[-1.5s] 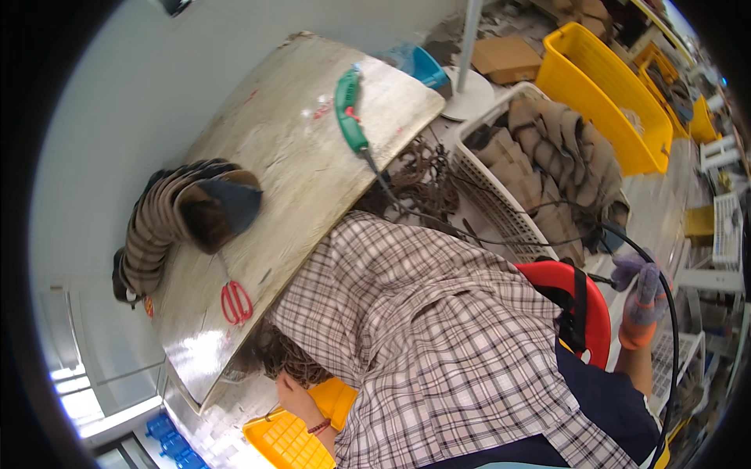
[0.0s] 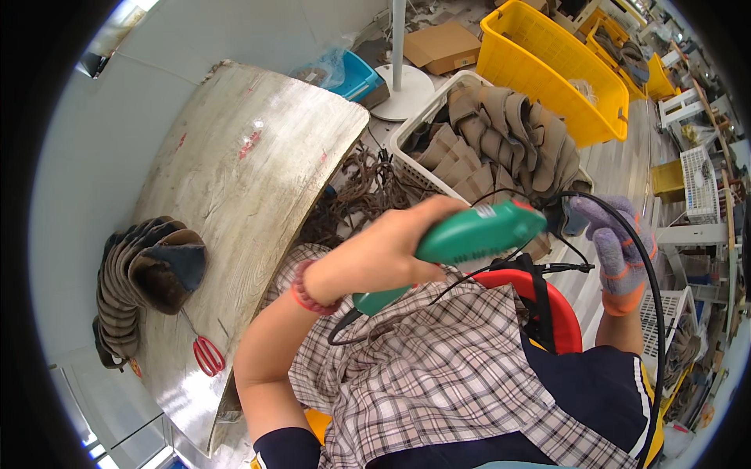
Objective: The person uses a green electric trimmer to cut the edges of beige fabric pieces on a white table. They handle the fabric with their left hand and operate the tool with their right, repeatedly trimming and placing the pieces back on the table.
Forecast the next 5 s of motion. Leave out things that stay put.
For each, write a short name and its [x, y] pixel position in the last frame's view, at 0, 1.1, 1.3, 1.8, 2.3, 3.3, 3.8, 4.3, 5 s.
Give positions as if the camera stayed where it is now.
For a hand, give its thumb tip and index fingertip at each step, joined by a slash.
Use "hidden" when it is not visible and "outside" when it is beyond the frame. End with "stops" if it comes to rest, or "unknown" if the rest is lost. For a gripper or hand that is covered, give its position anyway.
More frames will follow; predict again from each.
green electric trimmer: [452, 244] [575, 183] [647, 121] [380, 90] [221, 139] [262, 151] stops
left hand: [445, 276]/[469, 213] [571, 221]/[556, 132] [521, 274]/[547, 217] [485, 288]/[501, 281] [378, 294]/[384, 267] [584, 411]/[603, 403] [659, 381]/[664, 351] [657, 399]/[663, 373] [339, 410]/[337, 408]
right hand: [598, 234]/[581, 201] [569, 206]/[551, 172] [659, 147]/[621, 105] unknown

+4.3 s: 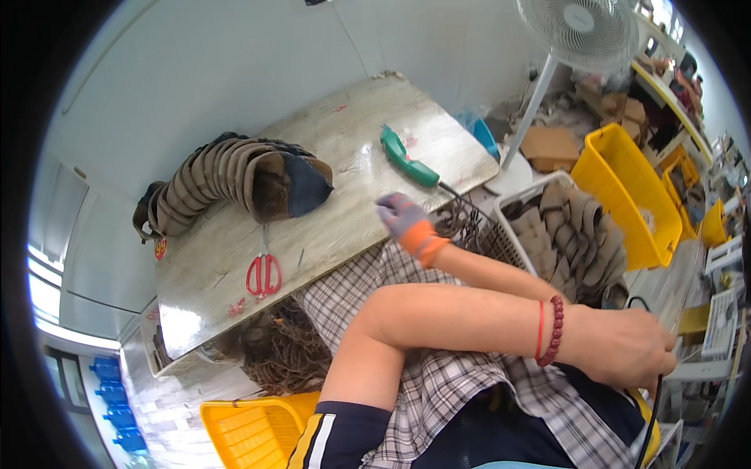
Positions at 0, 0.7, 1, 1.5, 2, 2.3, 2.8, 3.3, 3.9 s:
red-handled scissors: [264, 267] [264, 267] [264, 267] [264, 267] [264, 267] [264, 267] [298, 247] [333, 234] [388, 198]
left hand: [641, 391]/[646, 369] [338, 390]/[335, 389] [347, 391]/[346, 392] [340, 380]/[340, 382] [323, 361]/[323, 363] [270, 311]/[264, 303] [322, 276]/[320, 266] [365, 270]/[373, 259] [228, 306]/[225, 299]
right hand: [379, 208]/[380, 204] [433, 260]/[442, 255] [499, 280]/[503, 275] [531, 231]/[535, 230] [476, 301]/[477, 303] [436, 269]/[438, 265] [308, 253]/[319, 242] [351, 243]/[349, 225] [406, 207]/[399, 190]

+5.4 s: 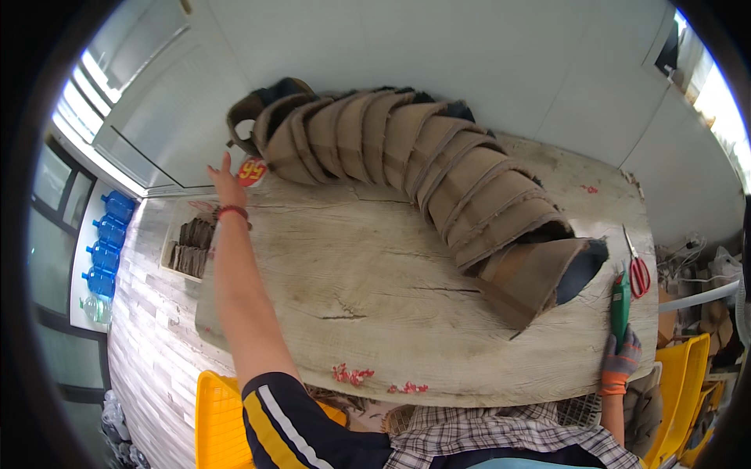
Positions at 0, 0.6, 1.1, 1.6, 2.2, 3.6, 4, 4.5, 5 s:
green electric trimmer: [620, 308] [621, 310] [623, 291] [633, 322] [627, 393] [578, 450] [576, 455] [576, 460] [575, 450]
long nested stack of beige shoe uppers: [417, 147] [428, 158] [470, 146] [484, 135] stops
beige fabric shoe upper: [249, 120] [257, 117] [272, 207] [303, 271] [234, 361] [481, 379] [504, 390] [507, 401] [480, 378]
beige fabric shoe upper: [273, 131] [279, 132] [312, 189] [350, 273] stops
beige fabric shoe upper: hidden hidden [365, 190] [407, 234] stops
left hand: [236, 173]/[219, 152] [261, 144]/[243, 148] [307, 235]/[282, 242] [291, 339]/[280, 334] [183, 421]/[184, 380] [435, 387]/[464, 368] [454, 425]/[472, 384] [486, 455]/[489, 427] [491, 431]/[499, 421]
right hand: [615, 339]/[630, 326] [617, 346]/[633, 332] [608, 332]/[624, 315] [626, 324]/[628, 316] [622, 388]/[616, 379] [557, 453]/[590, 427] [552, 461]/[582, 431] [553, 468]/[573, 436] [552, 463]/[572, 427]

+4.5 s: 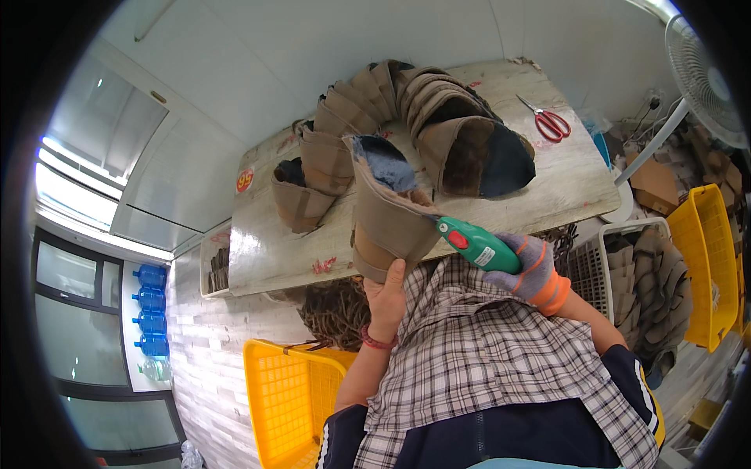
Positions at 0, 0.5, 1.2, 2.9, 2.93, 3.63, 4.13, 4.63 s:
green electric trimmer: [479, 246] [474, 239] [519, 202] [504, 257] [502, 256] [483, 251] [474, 239] [480, 221]
beige fabric shoe upper: [390, 213] [377, 212] [276, 249] [260, 253] stops
beige fabric shoe upper: [300, 197] [300, 197] [300, 197] [390, 237] [391, 237] [394, 207] [394, 201] [403, 208]
left hand: [398, 265]/[390, 240] [420, 264]/[416, 248] [310, 292]/[290, 280] [335, 243]/[349, 231] [336, 243]/[349, 231] [344, 239]/[354, 216] [407, 257]/[401, 236] [432, 268]/[436, 248]
right hand: [484, 279]/[490, 242] [478, 272]/[489, 237] [521, 225]/[528, 213] [511, 281]/[521, 238] [509, 281]/[520, 238] [488, 281]/[500, 236] [477, 273]/[486, 230] [484, 250]/[492, 225]

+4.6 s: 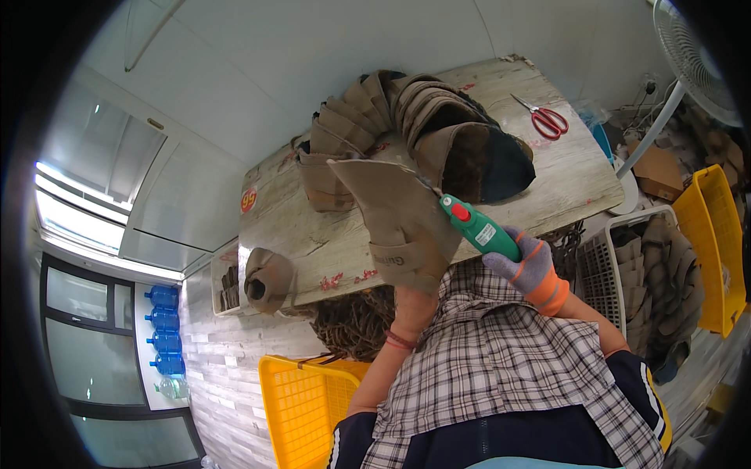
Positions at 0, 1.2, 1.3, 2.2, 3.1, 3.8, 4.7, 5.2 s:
green electric trimmer: [480, 230] [510, 221] [504, 223] [487, 251] [479, 262] [485, 266] [472, 243] [477, 221]
beige fabric shoe upper: [399, 225] [297, 246] stops
beige fabric shoe upper: [322, 182] [322, 192] [314, 207] [353, 254] [387, 255] [372, 261] [361, 242] [393, 245]
beige fabric shoe upper: hidden [329, 166] [324, 179] [379, 221] [402, 207] [385, 203] [358, 185] [390, 168]
left hand: [436, 278]/[439, 258] [322, 207]/[319, 202] [299, 223]/[298, 213] [298, 269]/[307, 252] [354, 281]/[355, 255] [349, 297]/[339, 268] [408, 292]/[402, 278] [417, 310]/[427, 290]
right hand: [485, 259]/[493, 232] [509, 246]/[522, 225] [504, 251]/[519, 223] [497, 277]/[508, 231] [485, 298]/[491, 247] [493, 297]/[499, 254] [476, 278]/[483, 235] [484, 253]/[487, 223]

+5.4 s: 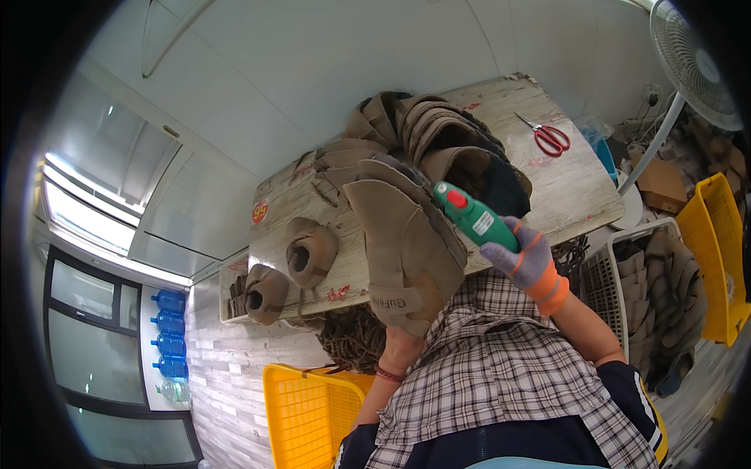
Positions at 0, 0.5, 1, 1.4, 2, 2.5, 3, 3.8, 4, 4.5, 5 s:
green electric trimmer: [476, 220] [519, 224] [503, 232] [493, 242] [502, 256] [488, 264] [471, 258] [477, 237] [481, 227] [541, 213] [546, 218]
beige fabric shoe upper: [405, 258] [293, 201] [258, 183] [309, 203] [384, 225] [389, 225] [374, 221] [392, 223] [409, 231] [238, 201] [263, 232]
beige fabric shoe upper: [405, 185] [313, 182] [295, 199] stops
left hand: [416, 321]/[422, 302] [297, 229]/[288, 227] [251, 199]/[246, 203] [254, 216]/[266, 204] [327, 227]/[342, 215] [333, 241]/[343, 222] [367, 274]/[357, 245] [419, 289]/[431, 270] [429, 297]/[440, 279] [259, 236]/[246, 227] [259, 227]/[254, 227]
right hand: [483, 249]/[488, 226] [517, 246]/[525, 232] [503, 256]/[516, 229] [497, 270]/[512, 224] [509, 281]/[522, 239] [493, 291]/[505, 246] [475, 293]/[484, 245] [481, 267]/[487, 232] [485, 257]/[490, 228] [540, 235]/[542, 220] [544, 242]/[548, 226]

